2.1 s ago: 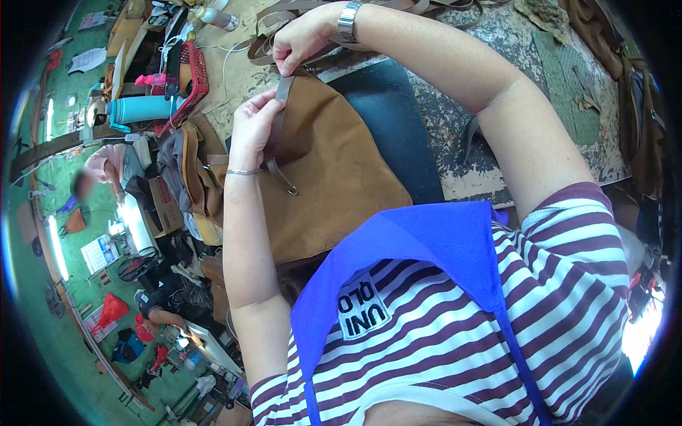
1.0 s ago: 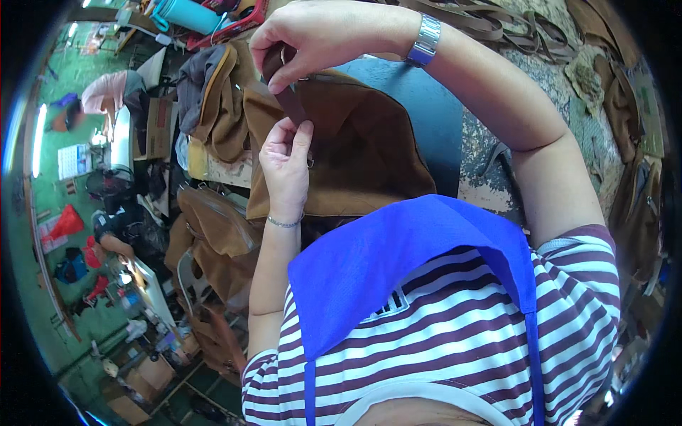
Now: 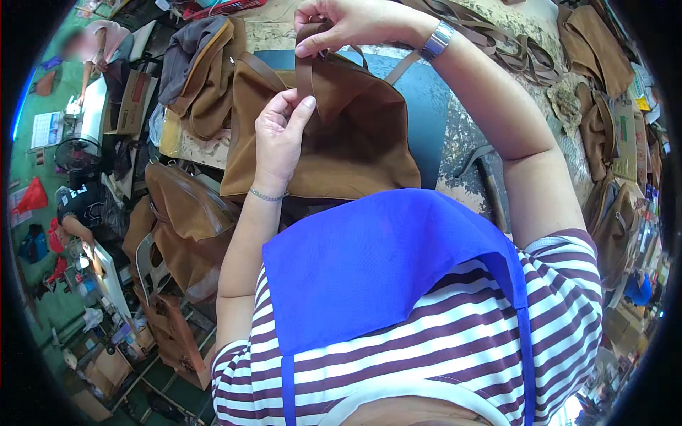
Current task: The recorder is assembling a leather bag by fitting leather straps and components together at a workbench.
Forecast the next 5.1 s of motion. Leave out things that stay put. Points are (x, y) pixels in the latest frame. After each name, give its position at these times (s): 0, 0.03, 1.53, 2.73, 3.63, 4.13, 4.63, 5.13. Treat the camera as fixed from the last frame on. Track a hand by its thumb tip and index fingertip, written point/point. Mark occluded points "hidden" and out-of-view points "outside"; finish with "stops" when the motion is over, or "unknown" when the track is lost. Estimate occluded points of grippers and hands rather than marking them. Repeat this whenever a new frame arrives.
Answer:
brown leather bag with strap: (332, 133) (333, 133) (339, 130) (317, 126) (335, 119) (336, 115) (339, 115) (344, 115)
left hand: (311, 97)/(312, 90) (312, 96)/(313, 88) (325, 82)/(322, 73) (281, 104)/(286, 93) (280, 86)/(270, 65) (275, 82)/(281, 72) (278, 84)/(272, 60) (302, 77)/(305, 60)
right hand: (300, 51)/(309, 37) (301, 51)/(309, 37) (316, 59)/(321, 39) (341, 143)/(338, 103) (293, 48)/(281, 37) (310, 58)/(300, 42) (278, 37)/(294, 35) (288, 34)/(290, 32)

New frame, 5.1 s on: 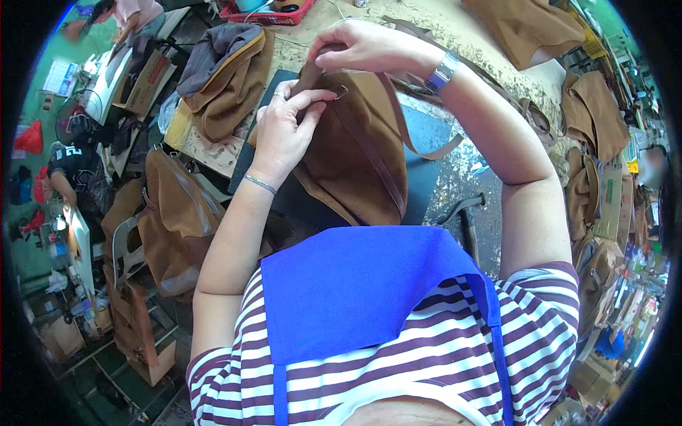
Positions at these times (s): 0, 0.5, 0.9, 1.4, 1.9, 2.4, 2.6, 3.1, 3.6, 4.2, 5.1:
left hand: (319, 105)/(326, 90) (299, 110)/(283, 81) (295, 105)/(283, 81) (291, 102)/(280, 83) (291, 95)/(282, 83) (291, 100)/(279, 79) (290, 104)/(276, 79) (288, 99)/(269, 75) (288, 109)/(264, 81) (286, 119)/(269, 90) (280, 130)/(284, 120)
right hand: (318, 63)/(319, 60) (306, 87)/(316, 82) (308, 90)/(314, 78) (311, 80)/(313, 71) (309, 85)/(311, 74) (314, 73)/(316, 71) (312, 81)/(310, 74) (298, 83)/(295, 69) (291, 94)/(281, 76) (300, 99)/(298, 84) (295, 107)/(294, 90)

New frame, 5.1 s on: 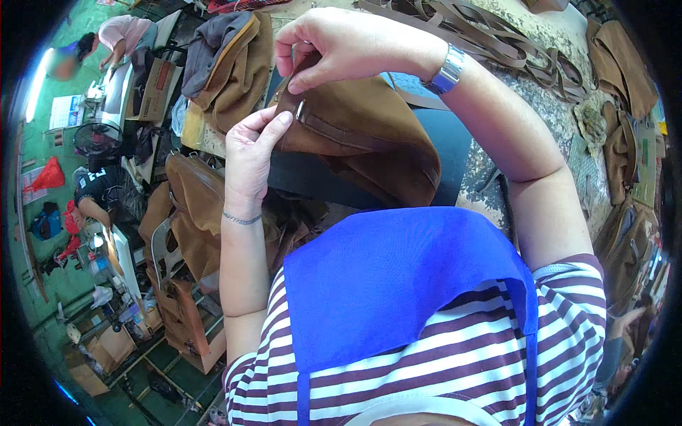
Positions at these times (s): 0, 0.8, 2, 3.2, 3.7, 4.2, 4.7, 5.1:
brown leather bag with strap: (362, 133) (364, 135) (366, 138) (365, 132) (366, 129) (353, 121) (351, 92) (353, 127)
left hand: (288, 115)/(291, 103) (300, 102)/(302, 95) (310, 99)/(308, 88) (312, 95)/(294, 73) (315, 87)/(303, 64) (327, 2)/outside unknown
right hand: (296, 89)/(293, 71) (309, 89)/(305, 68) (311, 78)/(315, 67) (316, 67)/(309, 60) (329, 75)/(320, 63) (425, 100)/(434, 42) (419, 267)/(415, 132) (328, 135)/(328, 110)

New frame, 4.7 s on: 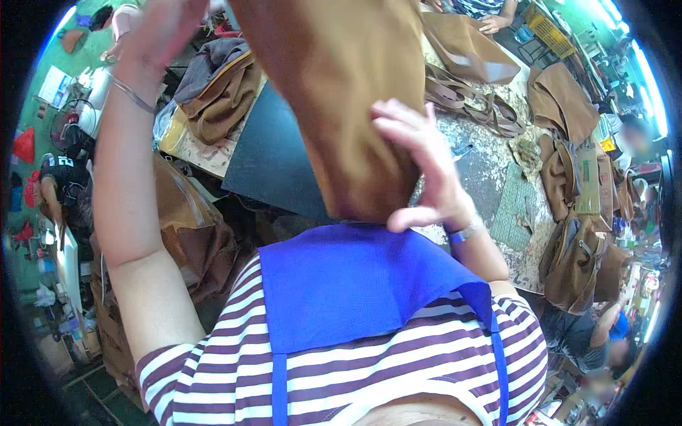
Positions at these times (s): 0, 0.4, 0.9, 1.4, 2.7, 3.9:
brown leather bag with strap: (341, 96) (325, 146) (316, 141) (311, 137) (317, 141) (315, 145)
left hand: outside (250, 112)/(253, 92) (252, 108)/(257, 90) stops
right hand: (381, 232)/(382, 120) (309, 139)/(312, 121) (279, 113)/(287, 100) (266, 98)/(284, 90) (270, 100)/(277, 104) (278, 99)/(286, 106)

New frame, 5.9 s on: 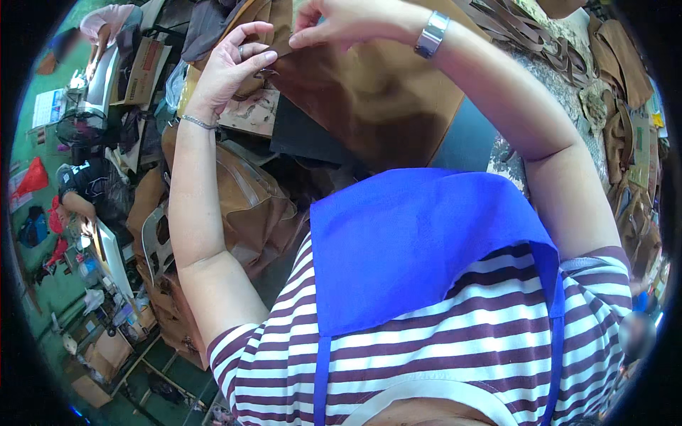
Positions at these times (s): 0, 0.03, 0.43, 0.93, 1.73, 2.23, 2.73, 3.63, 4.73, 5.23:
brown leather bag with strap: (371, 85) (370, 85) (366, 86) (369, 86) (368, 87) (369, 84) (370, 78) (401, 96) (382, 102) (383, 105)
left hand: (273, 56)/(271, 29) (271, 57)/(269, 29) (256, 61)/(254, 37) (270, 53)/(267, 30) (260, 58)/(256, 35) (275, 48)/(271, 27) (275, 37)/(272, 22) (319, 27)/(321, 16) (318, 26)/(324, 11) (321, 32)/(325, 18)
right hand: (298, 37)/(307, 37) (300, 35)/(309, 33) (291, 39)/(293, 36) (292, 44)/(295, 43) (298, 38)/(299, 33) (298, 42)/(301, 38) (466, 50)/(470, 14) outside (347, 29)/(360, 32) (346, 33)/(360, 32)

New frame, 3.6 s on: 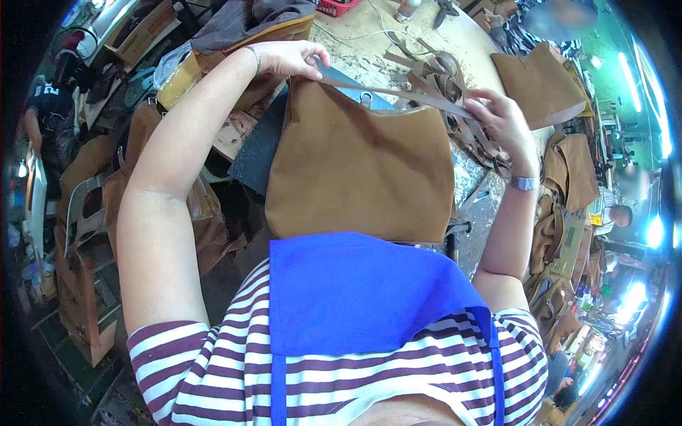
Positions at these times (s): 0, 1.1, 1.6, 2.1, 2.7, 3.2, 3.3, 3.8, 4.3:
brown leather bag with strap: (360, 165) (342, 165) (341, 168) (341, 165) (344, 167) (346, 165) (344, 166) (349, 168) (354, 170)
left hand: (318, 79)/(325, 69) (318, 77)/(329, 65) (318, 83)/(326, 72) (320, 80)/(334, 72) (327, 86)/(340, 66) (326, 81)/(337, 65) (325, 80)/(337, 66) (329, 91)/(343, 73) (334, 96)/(348, 78)
right hand: (465, 101)/(464, 93) (341, 91)/(349, 98) (338, 94)/(348, 97) (340, 93)/(349, 99) (343, 88)/(347, 96) (353, 94)/(356, 95) (351, 93)/(354, 95) (345, 99)/(353, 107) (357, 98)/(366, 104)

